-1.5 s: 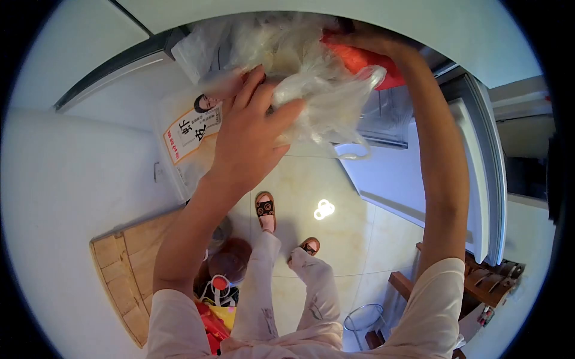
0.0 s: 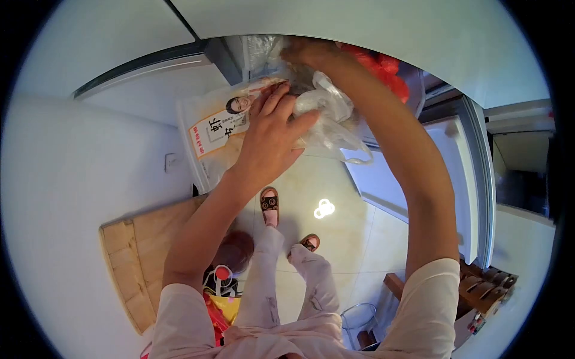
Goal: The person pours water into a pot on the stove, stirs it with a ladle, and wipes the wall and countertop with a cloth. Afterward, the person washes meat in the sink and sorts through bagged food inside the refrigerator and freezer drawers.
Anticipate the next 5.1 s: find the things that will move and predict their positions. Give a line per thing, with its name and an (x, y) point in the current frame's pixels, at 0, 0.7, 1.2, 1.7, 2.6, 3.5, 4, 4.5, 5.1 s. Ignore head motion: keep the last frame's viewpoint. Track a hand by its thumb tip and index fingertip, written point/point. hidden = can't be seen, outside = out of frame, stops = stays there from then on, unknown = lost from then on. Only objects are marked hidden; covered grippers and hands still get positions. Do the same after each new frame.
clear plastic bag with meat: hidden (302, 46) (336, 69) (436, 165) (350, 146) (360, 132) (415, 207) (502, 225) (480, 226)
food package with white and orange portrait label: (223, 128) (225, 132) (226, 139) (226, 131) (289, 84) (284, 73) (283, 65) (298, 61) (298, 61)
knotted translucent bag of food: (323, 109) (329, 110) (336, 121) (340, 110) (361, 68) (342, 69) (400, 91) hidden hidden
clear freezer drawer: (310, 126) (310, 126) (310, 126) (310, 126) (310, 126) (310, 126) (310, 126) (310, 126) (332, 91)
white freezer door: (422, 184) (422, 184) (422, 184) (422, 184) (422, 184) (422, 184) (422, 184) (422, 184) (464, 189)
left hand: (298, 144)/(319, 114) (301, 147)/(319, 118) (304, 156)/(325, 124) (305, 138)/(330, 103) (333, 101)/(324, 52) (339, 122)/(346, 100) (356, 78)/(350, 60) (331, 146)/(323, 116) (322, 82)/(325, 84)
right hand: (281, 55)/(282, 40) (322, 17)/(311, 21) (365, 49)/(348, 49) (463, 170)/(451, 146) (399, 128)/(380, 118) (355, 165)/(363, 145) (425, 239)/(420, 227) (509, 254)/(507, 254) (487, 254)/(486, 255)

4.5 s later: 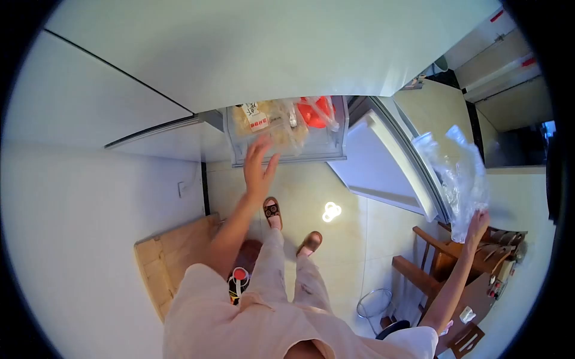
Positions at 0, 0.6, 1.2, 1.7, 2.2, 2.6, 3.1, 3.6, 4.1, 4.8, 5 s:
clear plastic bag with meat: (462, 184) (438, 190) (429, 199) (419, 209) (366, 226) (300, 175) (222, 154) (156, 191) (164, 249) (225, 264) (274, 249)
clear freezer drawer: (287, 149) (288, 118) (291, 105) (294, 105) (293, 109) hidden hidden hidden hidden hidden hidden
white freezer door: (391, 162) (381, 164) (372, 166) (366, 171) (347, 176) (314, 135) (309, 129) stops
white refrigerator door: (270, 45) (270, 45) (270, 45) (270, 45) (270, 45) (270, 45) (270, 45) (270, 45) outside hidden hidden
left hand: (282, 158)/(274, 142) (277, 116)/(281, 115) (274, 100)/(264, 92) (279, 99)/(271, 89) (273, 183)/(272, 170) (258, 247)/(241, 223) (235, 185)/(237, 179) (153, 208)/(154, 207) (166, 269)/(169, 266) (238, 296)/(223, 280) (252, 279)/(236, 265)
right hand: (476, 208)/(476, 209) (451, 212)/(452, 213) (441, 222)/(441, 224) (430, 233)/(430, 228) (369, 258)/(366, 250) (311, 206)/(307, 199) (244, 207)/(236, 190) (257, 107)/(253, 104) (249, 97)/(255, 97) (427, 266)/(421, 240) (468, 242)/(464, 223)

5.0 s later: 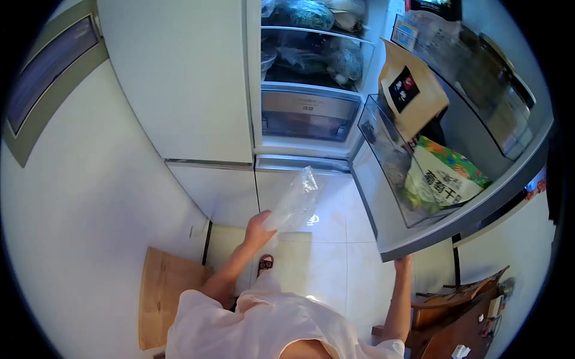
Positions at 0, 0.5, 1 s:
clear plastic bag with meat: (289, 206) (231, 166) (225, 168)
left hand: (274, 228)/(271, 214) (229, 168)/(235, 165) (226, 161)/(231, 157)
right hand: (406, 243)/(403, 237) (398, 251)/(394, 248) (320, 119)/(317, 119)

